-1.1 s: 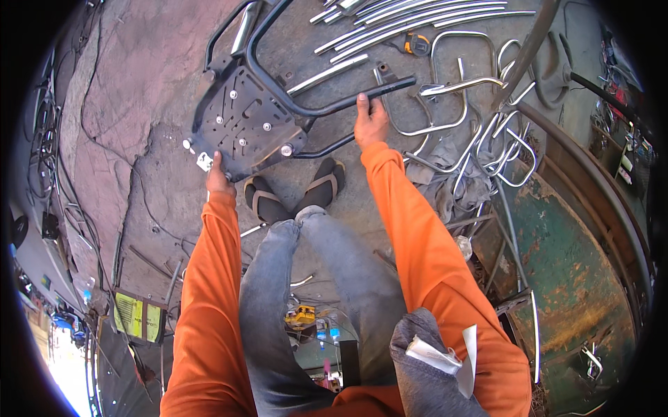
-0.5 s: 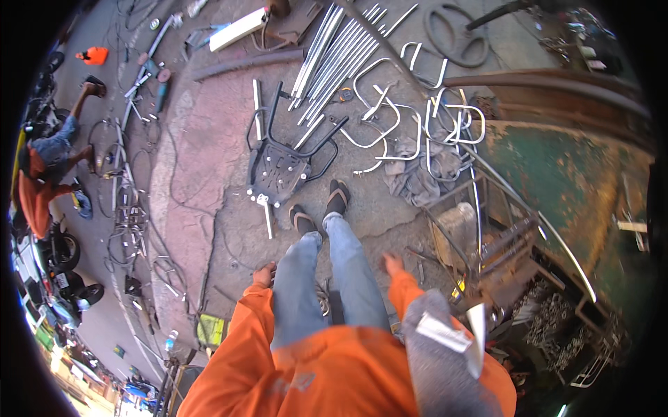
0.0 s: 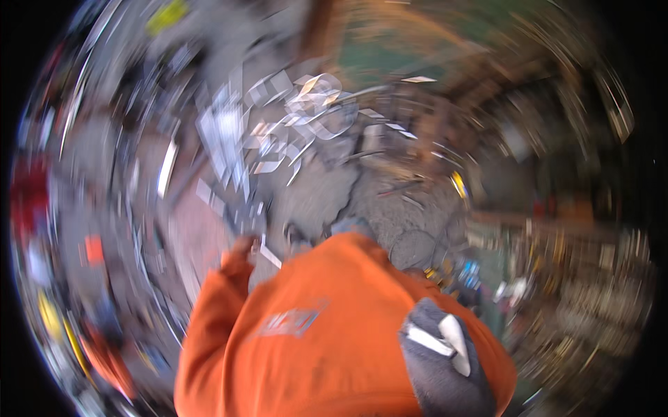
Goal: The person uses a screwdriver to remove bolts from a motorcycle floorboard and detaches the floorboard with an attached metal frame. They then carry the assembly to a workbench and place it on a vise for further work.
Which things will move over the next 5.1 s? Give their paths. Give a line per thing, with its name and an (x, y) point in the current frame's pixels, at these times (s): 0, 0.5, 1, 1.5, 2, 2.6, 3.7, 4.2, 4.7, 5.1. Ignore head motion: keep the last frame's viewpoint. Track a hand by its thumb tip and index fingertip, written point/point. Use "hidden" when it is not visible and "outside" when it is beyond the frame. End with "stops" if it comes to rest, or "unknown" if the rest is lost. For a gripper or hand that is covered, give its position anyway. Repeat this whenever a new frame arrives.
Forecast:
left hand: (260, 236)/(260, 238) (359, 204)/(354, 208) (476, 181)/(472, 181) (526, 179)/(521, 178) (519, 157)/(513, 156) (543, 152)/(539, 151) (563, 157)/(562, 156) (583, 155)/(581, 155) (590, 169)/(587, 170) (584, 154)/(582, 151)
right hand: (403, 273)/(401, 276) (440, 258)/(435, 264) (501, 204)/(502, 203) (539, 199)/(540, 204) (543, 214)/(539, 216) (555, 211)/(553, 211) (576, 190)/(574, 190) (579, 179)/(577, 181) stops

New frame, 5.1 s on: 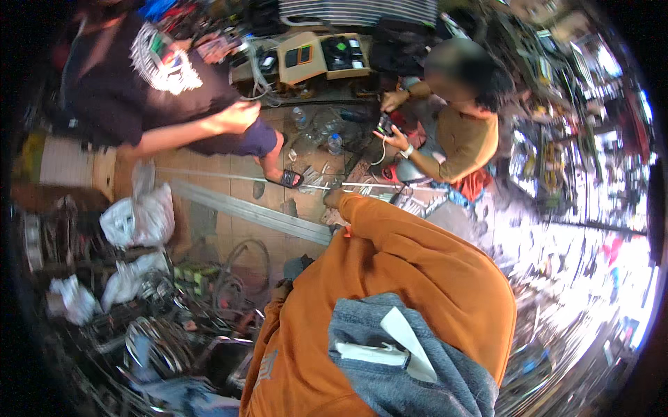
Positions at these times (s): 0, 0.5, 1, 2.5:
clear plastic water bottle: (301, 119) (301, 119) hidden (287, 118)
left hand: (295, 275)/(297, 279) (271, 224)/(269, 223) (201, 243)/(205, 249) (212, 151)/(214, 138)
right hand: (325, 209)/(329, 207) (314, 219)/(317, 216) (296, 225)/(300, 224) (280, 121)/(291, 123)

